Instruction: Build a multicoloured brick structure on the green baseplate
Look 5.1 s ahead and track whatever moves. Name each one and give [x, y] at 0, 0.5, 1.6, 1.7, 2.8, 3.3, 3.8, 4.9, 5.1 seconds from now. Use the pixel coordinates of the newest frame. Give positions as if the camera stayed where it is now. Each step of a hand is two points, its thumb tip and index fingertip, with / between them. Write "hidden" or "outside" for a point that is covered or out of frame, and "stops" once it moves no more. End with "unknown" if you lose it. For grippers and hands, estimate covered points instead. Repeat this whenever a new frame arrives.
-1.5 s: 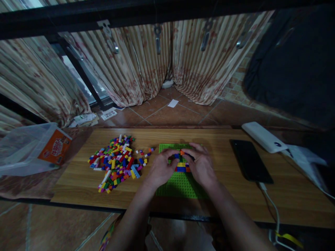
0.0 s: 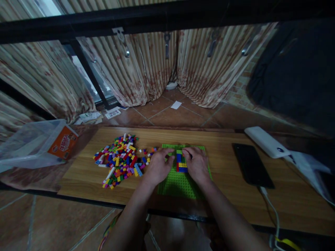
long light blue brick: [138, 169] hidden hidden hidden [151, 170] [148, 171] [148, 171] [152, 173] [152, 173]
left hand: [172, 156]/[175, 150] [154, 148]/[159, 146] [138, 144]/[143, 141] [138, 144]/[143, 141] [139, 159]/[145, 156] [131, 165]/[132, 163] [134, 163]/[134, 158] [165, 161]/[166, 155] [167, 161]/[167, 155]
right hand: [185, 150]/[182, 150] [198, 146]/[192, 144] [140, 182]/[136, 178] [141, 181]/[136, 177] [158, 172]/[154, 170] [154, 174]/[151, 172] [154, 173]/[150, 175] [168, 155]/[166, 164] [170, 155]/[168, 165]

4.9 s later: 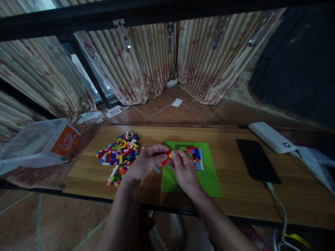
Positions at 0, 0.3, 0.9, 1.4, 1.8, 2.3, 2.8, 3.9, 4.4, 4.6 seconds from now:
long red brick: [166, 158] [168, 159] [169, 159] [176, 158] [177, 159] [177, 160] [177, 161] [178, 161] hidden hidden
small yellow brick: [171, 155] [172, 156] [192, 152] [187, 154] [185, 153] hidden hidden hidden hidden hidden
left hand: [170, 157]/[170, 152] [171, 157]/[172, 151] [171, 157]/[175, 153] [173, 161]/[180, 157] [174, 163]/[183, 160] [175, 164]/[183, 164] [176, 163]/[183, 160] [174, 163]/[182, 158] [140, 144]/[144, 141] [141, 143]/[145, 140]
right hand: [172, 151]/[170, 161] [174, 152]/[172, 162] [194, 148]/[194, 152] [188, 153]/[185, 152] [186, 152]/[184, 152] [185, 152]/[183, 153] [196, 147]/[196, 147] [189, 147]/[195, 141] [162, 162]/[153, 157] [156, 160]/[149, 155]

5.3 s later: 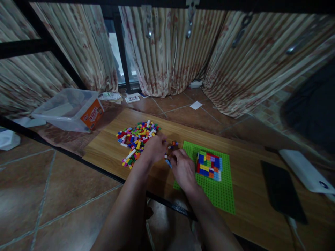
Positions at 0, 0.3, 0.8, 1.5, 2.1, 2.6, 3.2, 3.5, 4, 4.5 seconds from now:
small tan brick: hidden hidden [172, 157] [209, 162] [207, 160] [205, 157] [205, 159] [213, 158] [226, 158] hidden
left hand: [164, 143]/[167, 147] [164, 143]/[167, 148] [166, 143]/[170, 144] [168, 144]/[170, 149] [169, 145]/[171, 149] [169, 144]/[171, 149] [170, 148]/[174, 148] [170, 149]/[173, 146] [167, 146]/[172, 145] [165, 149]/[171, 148]
right hand: [171, 156]/[169, 157] [172, 157]/[167, 156] [174, 158]/[169, 157] [210, 163]/[208, 161] [208, 160]/[204, 160] [207, 159]/[205, 158] [205, 158]/[205, 161] [215, 158]/[211, 161] [227, 156]/[223, 160] [222, 158]/[219, 160]

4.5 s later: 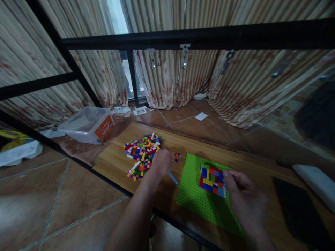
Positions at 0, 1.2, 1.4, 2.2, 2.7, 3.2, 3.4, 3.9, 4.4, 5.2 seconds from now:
white brick: hidden [199, 166] [207, 171] [176, 150] [192, 168] [219, 175] [214, 174] stops
left hand: [169, 161]/[175, 160] [195, 166]/[196, 170] [206, 175]/[207, 175] [175, 151]/[177, 151] [193, 171]/[193, 170] [206, 173]/[207, 173] [202, 171]/[204, 172] [201, 172]/[205, 173] [207, 176]/[212, 169] [214, 189]/[213, 174]
right hand: [225, 172]/[223, 175] [208, 172]/[206, 167] [208, 173]/[203, 168] [181, 178]/[176, 176] [200, 171]/[197, 166] [224, 177]/[219, 176] [221, 176]/[216, 176] [219, 174]/[215, 175] [229, 171]/[230, 168] [218, 171]/[220, 168]

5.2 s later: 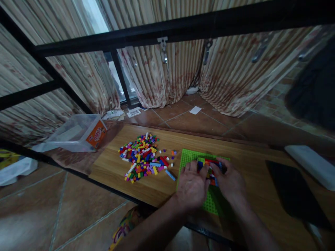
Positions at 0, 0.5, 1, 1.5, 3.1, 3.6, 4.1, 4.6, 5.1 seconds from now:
left hand: [210, 181]/[208, 166] [210, 180]/[207, 169] [196, 168]/[196, 165] [163, 160]/[167, 158] unknown
right hand: [213, 163]/[215, 159] [213, 164]/[215, 161] [215, 163]/[217, 161] [214, 163]/[216, 161] [226, 158]/[222, 160] [224, 159]/[222, 159] [224, 160]/[221, 158] [207, 172]/[203, 168] [210, 173]/[207, 170]

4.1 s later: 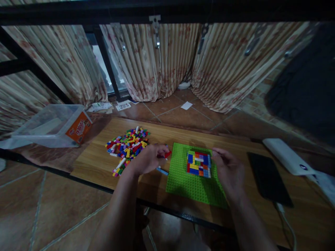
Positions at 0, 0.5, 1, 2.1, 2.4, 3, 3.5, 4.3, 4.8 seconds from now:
pile of loose multicoloured bricks: [127, 147] [127, 147] [127, 147] [129, 153] [131, 156] [138, 158] [134, 158] [141, 153] [138, 155]
small purple brick: hidden [195, 159] [196, 161] hidden hidden hidden hidden hidden [202, 163]
right hand: [212, 152]/[210, 151] [196, 164]/[193, 161] [200, 165]/[197, 163] [150, 147]/[151, 147] [128, 130]/[128, 129] [137, 138]/[136, 141] [153, 152]/[152, 153] [170, 164]/[166, 158] [206, 162]/[203, 162]

